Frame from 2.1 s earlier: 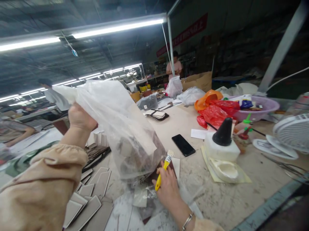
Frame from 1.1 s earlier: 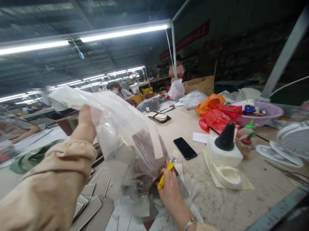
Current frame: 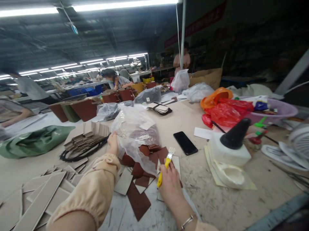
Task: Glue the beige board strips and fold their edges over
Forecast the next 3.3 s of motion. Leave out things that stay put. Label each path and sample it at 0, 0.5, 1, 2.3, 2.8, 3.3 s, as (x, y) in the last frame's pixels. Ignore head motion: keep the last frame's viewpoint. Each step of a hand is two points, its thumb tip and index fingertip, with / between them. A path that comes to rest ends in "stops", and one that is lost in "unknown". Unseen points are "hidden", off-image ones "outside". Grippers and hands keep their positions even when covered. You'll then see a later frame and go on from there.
yellow glue brush: (165, 168) (178, 164) (163, 172) (189, 180) (306, 204) (253, 179)
brown leather strip with cream back: (163, 158) (167, 167) (152, 173) (145, 165) (128, 174) (172, 205)
left hand: (119, 132)/(116, 132) (144, 204)/(144, 177) (143, 176)/(145, 167) (136, 179)/(136, 174) (119, 188)/(122, 185) (159, 201)/(160, 201)
right hand: (165, 177)/(159, 169) (173, 175)/(171, 167) (161, 181)/(159, 173) (183, 183)/(180, 176) (299, 198)/(278, 185) (248, 176)/(250, 179)

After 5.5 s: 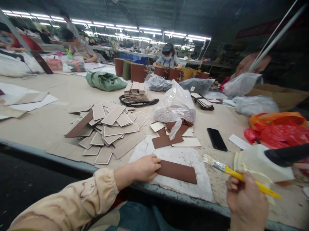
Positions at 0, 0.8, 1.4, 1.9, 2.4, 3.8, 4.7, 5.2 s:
yellow glue brush: hidden (211, 169) (185, 166) (175, 164) (178, 164) (180, 167) (212, 174) (204, 169)
brown leather strip with cream back: (176, 171) (176, 176) (170, 169) (169, 167) (170, 166) (171, 166) (173, 166) (173, 166)
left hand: (156, 174)/(158, 172) (157, 161)/(158, 162) (153, 175)/(157, 175) (151, 171)/(155, 173) stops

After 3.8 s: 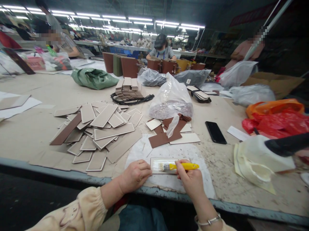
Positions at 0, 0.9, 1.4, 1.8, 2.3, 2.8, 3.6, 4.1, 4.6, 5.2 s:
yellow glue brush: (180, 167) (214, 171) (205, 166) (199, 167) (199, 168) (173, 164) (215, 167) (210, 168) (220, 167) (217, 166)
brown leather strip with cream back: (169, 166) (174, 167) (175, 167) (174, 168) (173, 167) (173, 169) (176, 168) (175, 169) (171, 172) (177, 179)
left hand: (150, 173)/(152, 176) (150, 173)/(153, 176) (151, 173)/(152, 176) (150, 174)/(153, 176) (150, 174)/(152, 177) (151, 174)/(152, 177) (150, 173)/(150, 178) (150, 173)/(151, 178) (151, 174)/(149, 176) (118, 155)/(120, 149)
right hand: (177, 161)/(176, 165) (210, 165)/(209, 168) (201, 160)/(200, 165) (197, 162)/(195, 164) (194, 164)/(193, 167) (170, 159)/(169, 162) (212, 160)/(210, 164) (208, 162)/(205, 167) (215, 162)/(212, 163) (211, 164)/(209, 158)

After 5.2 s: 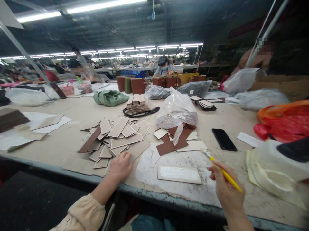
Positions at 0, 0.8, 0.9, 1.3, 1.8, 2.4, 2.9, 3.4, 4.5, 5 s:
yellow glue brush: (221, 170) (211, 173) (211, 172) (217, 170) (204, 169) (200, 168) stops
beige board strip: (136, 151) (176, 170) (182, 174) (184, 171) (178, 172) stops
left hand: (130, 161)/(131, 156) (154, 176)/(162, 176) (162, 177)/(170, 179) (155, 173)/(162, 172) (155, 176)/(162, 177) (156, 178)/(161, 178) stops
right hand: (215, 167)/(214, 162) (204, 172)/(200, 169) (201, 171)/(201, 170) (204, 170)/(208, 170) (194, 169)/(197, 168) (193, 167)/(194, 167) stops

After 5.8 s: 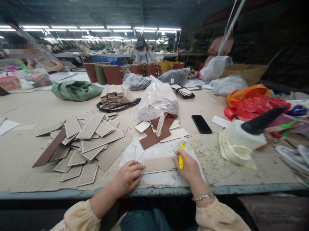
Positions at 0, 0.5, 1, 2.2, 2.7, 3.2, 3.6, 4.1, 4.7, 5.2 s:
yellow glue brush: (182, 155) (180, 158) (158, 170) (182, 162) (193, 162) (180, 162) (185, 161) (188, 162) (215, 162) (190, 162)
brown leather strip with cream back: (160, 165) (159, 165) (165, 164) (162, 166) (162, 177) (151, 177) (87, 132) (89, 128) stops
beige board strip: (160, 164) (159, 164) (166, 164) (162, 166) (162, 176) (151, 176) (87, 131) (89, 127) stops
brown leather strip with cream back: (154, 139) (154, 139) (154, 139) (154, 139) (154, 139) (154, 139) (154, 139) (156, 137) (151, 155) (164, 166)
left hand: (141, 175)/(143, 177) (141, 174)/(145, 175) (142, 174)/(145, 176) (153, 172)/(148, 166) (148, 171)/(142, 178) (135, 171)/(128, 180) (86, 137)/(81, 133) (150, 148)/(149, 140) (136, 154)/(136, 158) (144, 163)/(148, 159)
right hand: (176, 158)/(176, 156) (174, 160)/(174, 159) (148, 185)/(153, 171) (174, 166)/(176, 161) (184, 161)/(186, 163) (174, 163)/(175, 164) (175, 161)/(177, 159) (178, 161)/(180, 160) (210, 160)/(206, 152) (188, 156)/(184, 159)

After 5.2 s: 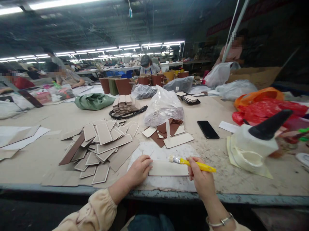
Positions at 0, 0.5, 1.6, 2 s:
yellow glue brush: (193, 164) (169, 164) (191, 163) (200, 164)
brown leather strip with cream back: (168, 169) (162, 170) (169, 168) (169, 168)
left hand: (150, 166)/(154, 162) (147, 175)/(152, 174) stops
right hand: (190, 158)/(188, 161) (167, 159)/(166, 164) (187, 158)/(187, 164) (196, 159)/(197, 163)

